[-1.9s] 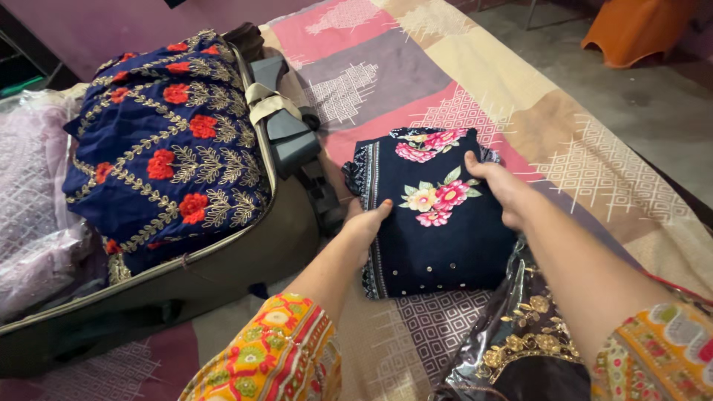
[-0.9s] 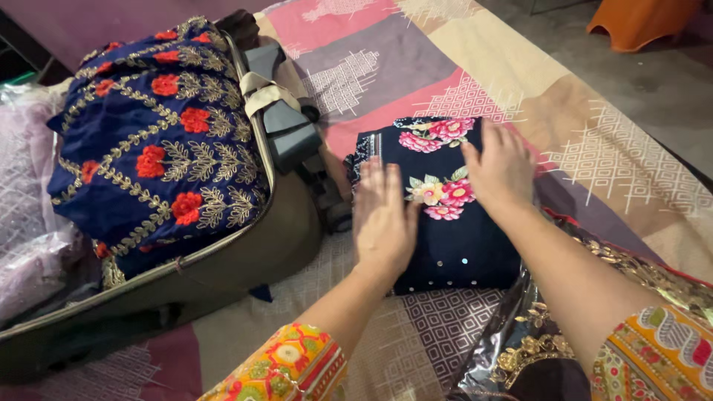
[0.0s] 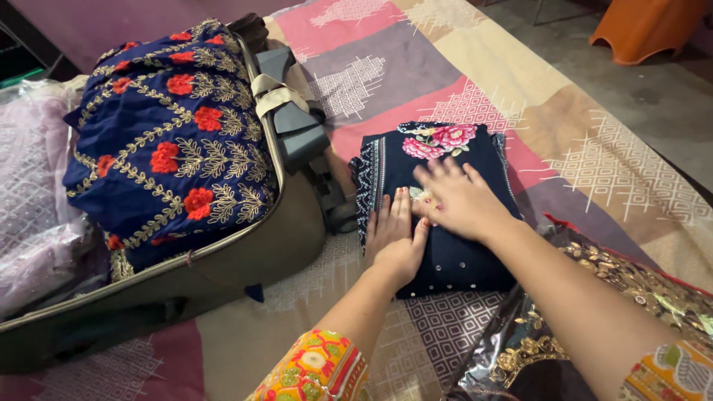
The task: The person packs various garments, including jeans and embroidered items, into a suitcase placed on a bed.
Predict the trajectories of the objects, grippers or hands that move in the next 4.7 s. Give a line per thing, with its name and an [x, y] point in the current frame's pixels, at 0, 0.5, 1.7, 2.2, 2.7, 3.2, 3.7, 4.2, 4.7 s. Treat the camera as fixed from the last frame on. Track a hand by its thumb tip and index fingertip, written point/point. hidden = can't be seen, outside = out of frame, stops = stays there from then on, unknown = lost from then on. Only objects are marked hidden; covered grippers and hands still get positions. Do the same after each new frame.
left hand: [426, 222]/[405, 190] [423, 226]/[398, 196] [426, 227]/[400, 196] [426, 227]/[399, 198] [427, 228]/[400, 198] [427, 227]/[401, 197] [427, 227]/[401, 196] [422, 217]/[401, 193] [416, 185]/[394, 160]
right hand: [422, 204]/[423, 171] [414, 198]/[411, 173] [406, 197]/[399, 170] [421, 190]/[423, 161] [434, 183]/[452, 147] [431, 195]/[434, 160] [430, 195]/[432, 161] [442, 175]/[450, 152] [457, 174]/[465, 146]

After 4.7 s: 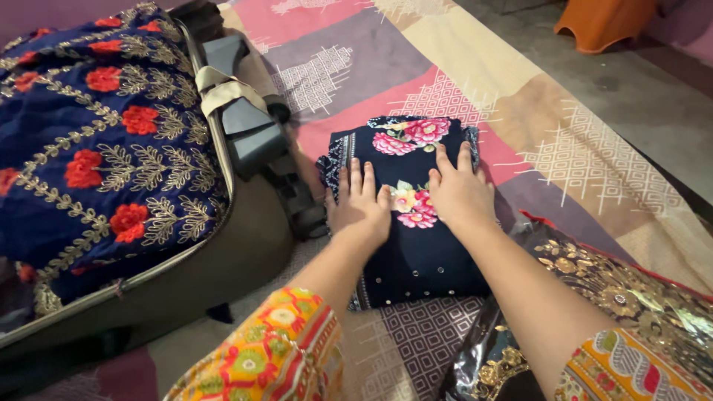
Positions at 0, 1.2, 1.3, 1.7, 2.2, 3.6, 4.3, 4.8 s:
folded navy garment with pink flowers: [413, 208] [415, 211] [417, 210] [414, 207] [424, 187] outside outside outside
left hand: [390, 186]/[367, 159] [375, 205]/[325, 197] [380, 201]/[331, 192] [377, 197]/[335, 180] [377, 173]/[331, 159] outside outside outside
right hand: [433, 176]/[442, 146] [454, 170]/[465, 155] [443, 182]/[463, 156] [440, 186]/[461, 146] [457, 157]/[477, 108] outside outside outside

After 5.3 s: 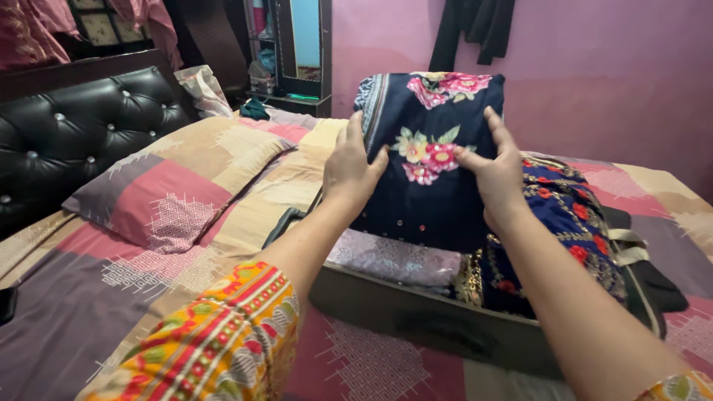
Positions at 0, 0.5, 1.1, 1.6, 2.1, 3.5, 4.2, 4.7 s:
folded navy garment with pink flowers: [426, 163] [417, 195] [411, 199] stops
left hand: [384, 154]/[355, 119] [380, 180]/[365, 149] [394, 176]/[388, 155] [395, 174]/[390, 155] [394, 176]/[388, 156] [396, 170]/[390, 154] [398, 185]/[390, 165] [396, 198]/[388, 174]
right hand: [456, 158]/[484, 117] [431, 183]/[454, 153] [418, 178]/[430, 156] [417, 178]/[431, 160] [419, 181]/[425, 159] [404, 178]/[422, 160] [402, 183]/[421, 162] [398, 193]/[416, 171]

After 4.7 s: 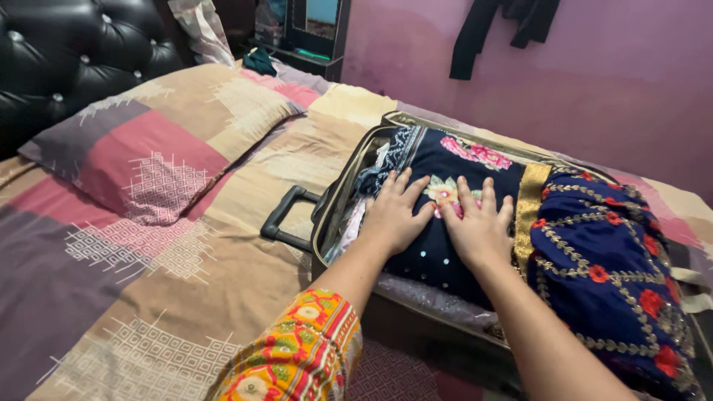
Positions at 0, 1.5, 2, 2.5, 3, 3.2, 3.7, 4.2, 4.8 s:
left hand: [434, 208]/[426, 176] [430, 204]/[419, 173] [430, 206]/[421, 174] [430, 203]/[420, 170] [442, 207]/[416, 173] [469, 217]/[428, 178] [640, 296]/[596, 231] outside/[710, 279] outside
right hand: [439, 203]/[460, 177] [442, 198]/[462, 175] [440, 201]/[462, 177] [438, 200]/[459, 174] [596, 276]/[619, 242] [644, 325]/[667, 283] [700, 368]/outside outside outside

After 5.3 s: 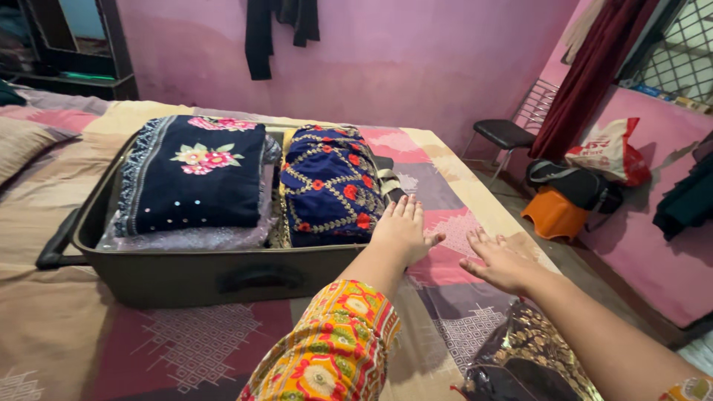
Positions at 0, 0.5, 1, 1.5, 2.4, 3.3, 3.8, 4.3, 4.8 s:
gold-embroidered dark garment in clear bag: [526, 362] [526, 362] [526, 362] [526, 362] [526, 362] [522, 347] [491, 298] [415, 230] [330, 214]
left hand: [444, 236]/[417, 199] [477, 268]/[452, 229] [516, 324]/[491, 279] [535, 337]/[522, 303] [523, 378]/[525, 334] [508, 336]/[504, 299] [476, 285]/[467, 247] [399, 221]/[382, 179] [312, 208]/[288, 165]
right hand: [463, 263]/[471, 234] [500, 296]/[510, 266] [529, 324]/[539, 296] [514, 351]/[538, 335] [513, 370]/[551, 344] [516, 329]/[548, 306] [487, 274]/[515, 244] [415, 201]/[443, 157] [341, 180]/[363, 139]

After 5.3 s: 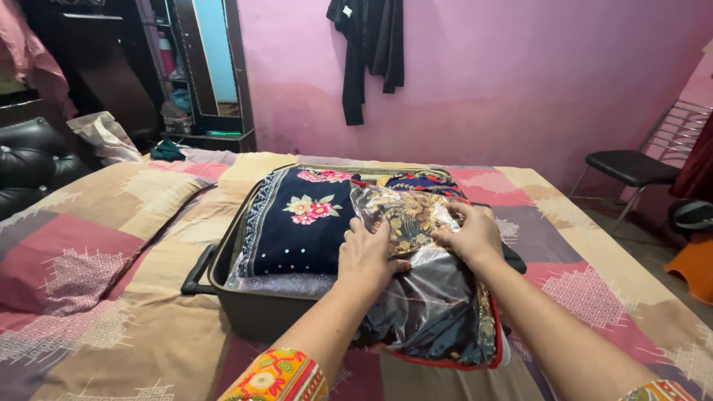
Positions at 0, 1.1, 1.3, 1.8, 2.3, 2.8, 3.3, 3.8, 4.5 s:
gold-embroidered dark garment in clear bag: [427, 273] [412, 240] stops
left hand: [406, 269]/[384, 233] [395, 216]/[382, 197] [396, 220]/[384, 202] [398, 216]/[385, 199] [397, 216]/[386, 198] [399, 206]/[387, 187] [408, 180]/[404, 166] [411, 194]/[408, 179] [428, 169]/[421, 153]
right hand: [434, 238]/[450, 206] [407, 199]/[415, 179] [405, 204]/[412, 184] [406, 200]/[412, 180] [407, 197]/[412, 178] [406, 190]/[411, 169] [411, 177]/[414, 156] [415, 184]/[418, 163] [429, 162]/[430, 149]

